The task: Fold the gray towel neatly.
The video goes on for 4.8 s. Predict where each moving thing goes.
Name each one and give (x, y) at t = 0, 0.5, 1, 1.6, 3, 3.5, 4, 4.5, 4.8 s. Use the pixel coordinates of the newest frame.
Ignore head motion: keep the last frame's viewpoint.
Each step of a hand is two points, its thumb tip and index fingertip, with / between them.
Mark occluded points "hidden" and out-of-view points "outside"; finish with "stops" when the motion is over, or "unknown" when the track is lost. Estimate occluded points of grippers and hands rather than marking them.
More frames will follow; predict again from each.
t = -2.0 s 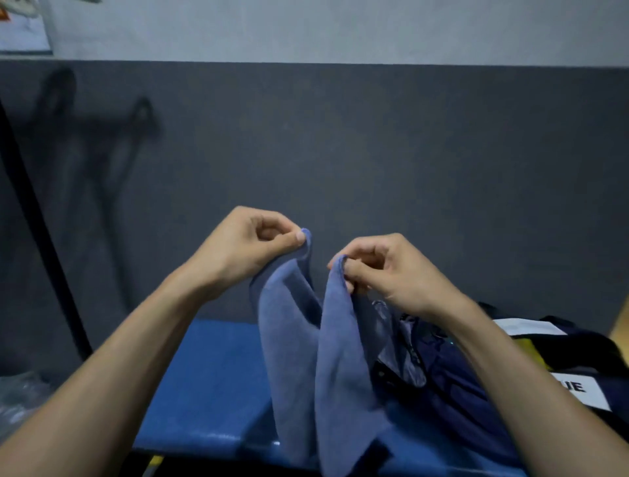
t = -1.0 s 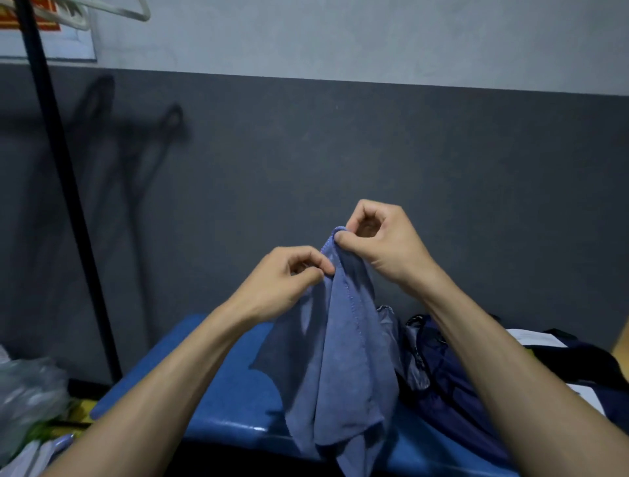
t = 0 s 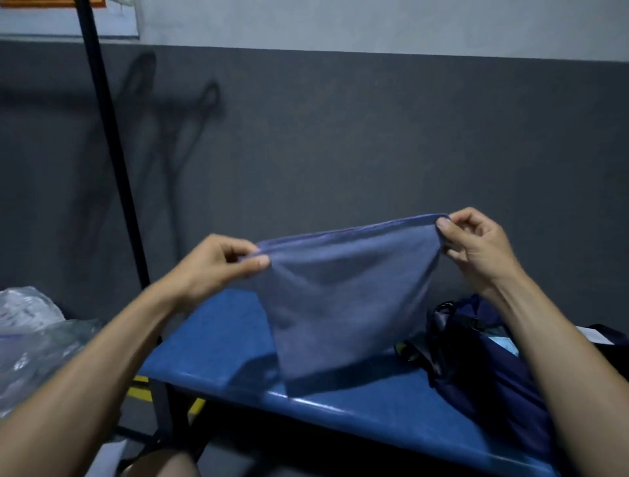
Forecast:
gray-blue towel: (344, 295) (328, 323) (321, 344) (320, 343) (324, 381) (307, 350) (310, 358) (312, 351) (312, 347)
left hand: (273, 262)/(263, 275) (258, 229)/(259, 224) (267, 271)/(263, 276) (258, 351)/(263, 346) (273, 350)/(268, 349) (279, 370)/(274, 379) (291, 376)/(273, 378) (295, 386)/(297, 385) (290, 355)/(280, 365)
right hand: (436, 223)/(451, 225) (447, 261)/(438, 249) (388, 286)/(389, 282) (388, 358)/(381, 355) (368, 359)/(377, 357) (329, 302)/(331, 290) (328, 410)/(319, 389) (342, 394)/(334, 384) (341, 358)/(342, 362)

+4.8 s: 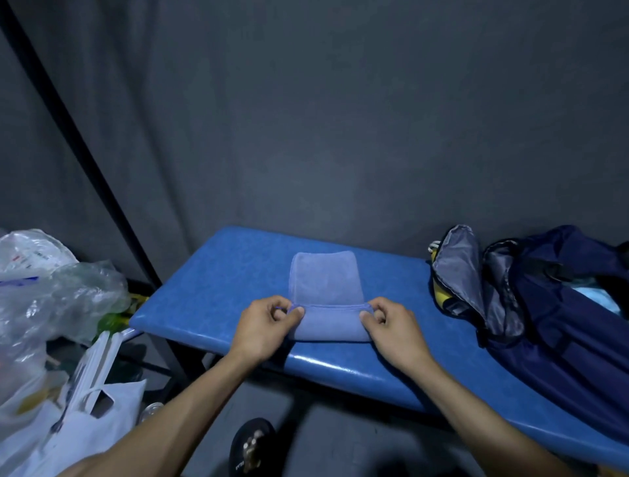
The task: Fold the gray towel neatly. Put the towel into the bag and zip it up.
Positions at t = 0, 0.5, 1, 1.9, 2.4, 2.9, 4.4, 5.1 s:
gray-blue towel: (328, 300) (326, 296) (330, 312) (331, 308) (331, 306) (418, 344) outside outside
navy duffel bag: (570, 320) (570, 320) (570, 320) (570, 320) (570, 320) (570, 320) outside outside
left hand: (301, 310)/(290, 322) (303, 320)/(311, 316) (304, 310)/(294, 315) (306, 289)/(293, 309) (301, 292)/(298, 305) (429, 333)/(423, 331) outside outside
right hand: (365, 313)/(367, 319) (360, 324)/(357, 320) (369, 317)/(371, 314) (361, 293)/(373, 313) (349, 278)/(364, 300) (431, 300)/(436, 285) outside outside

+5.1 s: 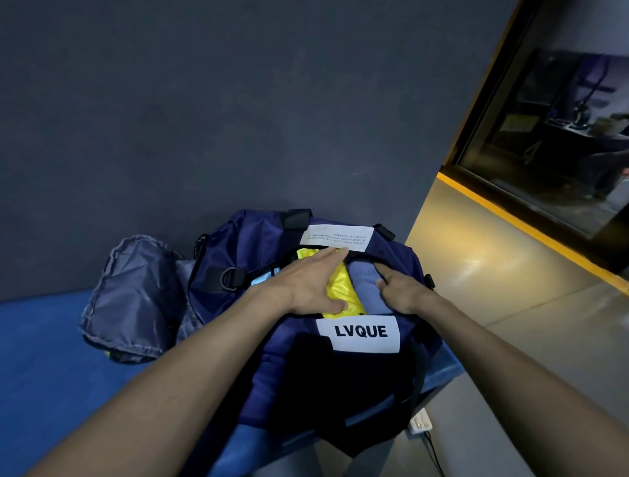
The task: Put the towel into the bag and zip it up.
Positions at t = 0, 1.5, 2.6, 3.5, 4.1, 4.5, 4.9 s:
navy duffel bag: (310, 320) (333, 302) (328, 303) (323, 303) (322, 298) (318, 310) (321, 308)
yellow and black shoe: hidden (105, 307) (147, 325) (140, 294) hidden hidden hidden
left hand: (344, 307)/(344, 245) (146, 317)/(130, 313) (141, 323)/(137, 324) (90, 285)/(83, 304) (144, 267)/(142, 274) (172, 323)/(187, 327) (180, 378)/(167, 389)
right hand: (378, 278)/(374, 260) (131, 356)/(153, 285) (127, 277)/(193, 230) (156, 288)/(158, 247) (178, 315)/(174, 285) (191, 321)/(176, 295) (198, 330)/(201, 321)

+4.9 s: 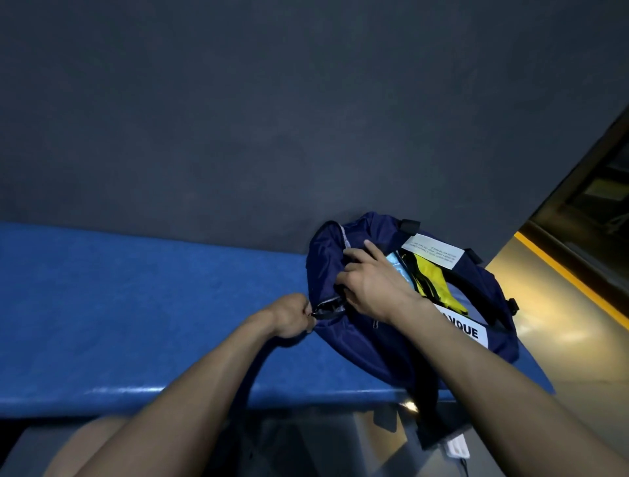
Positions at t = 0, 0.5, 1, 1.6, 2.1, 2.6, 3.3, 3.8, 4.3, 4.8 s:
navy duffel bag: (413, 305) (414, 302) (412, 304) (405, 303) (401, 298) (397, 296) (405, 301) (416, 303) (415, 307) (418, 300)
left hand: (313, 322)/(307, 326) (316, 294)/(302, 308) (313, 318)/(313, 308) (325, 321)/(311, 312) (365, 282)/(350, 281) (334, 224)/(332, 221) (307, 244)/(296, 257) (403, 253)/(389, 237) (370, 261)/(357, 254) (357, 207)/(361, 220)
right hand: (344, 289)/(341, 285) (311, 308)/(304, 286) (307, 297)/(323, 299) (362, 250)/(363, 256) (351, 220)/(352, 222) (333, 215)/(331, 217) (338, 214)/(341, 219) (393, 264)/(382, 266) (405, 276)/(410, 275) (409, 257)/(418, 272)

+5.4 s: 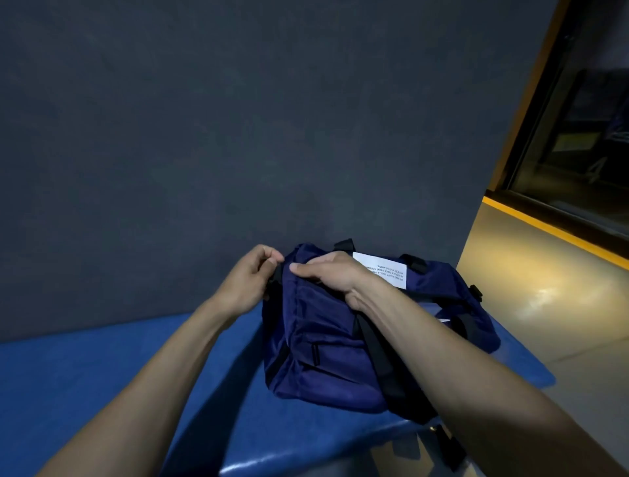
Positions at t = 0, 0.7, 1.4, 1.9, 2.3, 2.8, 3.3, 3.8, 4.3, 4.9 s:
navy duffel bag: (374, 329) (372, 328) (368, 328) (364, 326) (370, 326) (376, 327) (378, 326) (198, 351) (138, 387) (136, 396)
left hand: (272, 257)/(282, 263) (441, 289)/(451, 294) (481, 290)/(474, 285) (466, 269)/(466, 280) (432, 270)/(427, 282) (400, 262)/(391, 267) (306, 268)/(293, 279) (63, 279)/(64, 298) outside outside
right hand: (286, 270)/(292, 275) (461, 314)/(478, 308) (477, 273)/(479, 288) (471, 281)/(475, 292) (491, 271)/(495, 284) (431, 270)/(427, 268) (451, 269)/(463, 278) (309, 266)/(311, 276) outside/(28, 437) outside

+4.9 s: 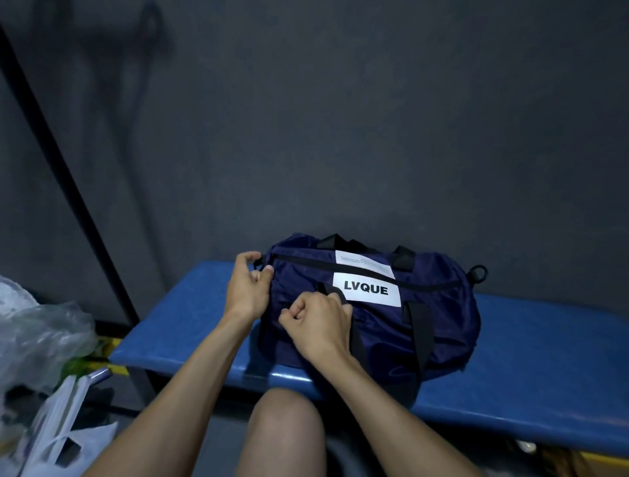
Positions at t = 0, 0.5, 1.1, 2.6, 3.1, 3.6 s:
left hand: (266, 265)/(261, 257) (273, 255)/(268, 247) (476, 280)/(440, 257) (472, 332)/(445, 320) (322, 227)/(303, 221) (294, 234)/(276, 250)
right hand: (282, 307)/(292, 317) (414, 294)/(425, 308) (459, 313)/(443, 311) (462, 276)/(464, 276) (435, 238)/(445, 260) (437, 246)/(455, 262)

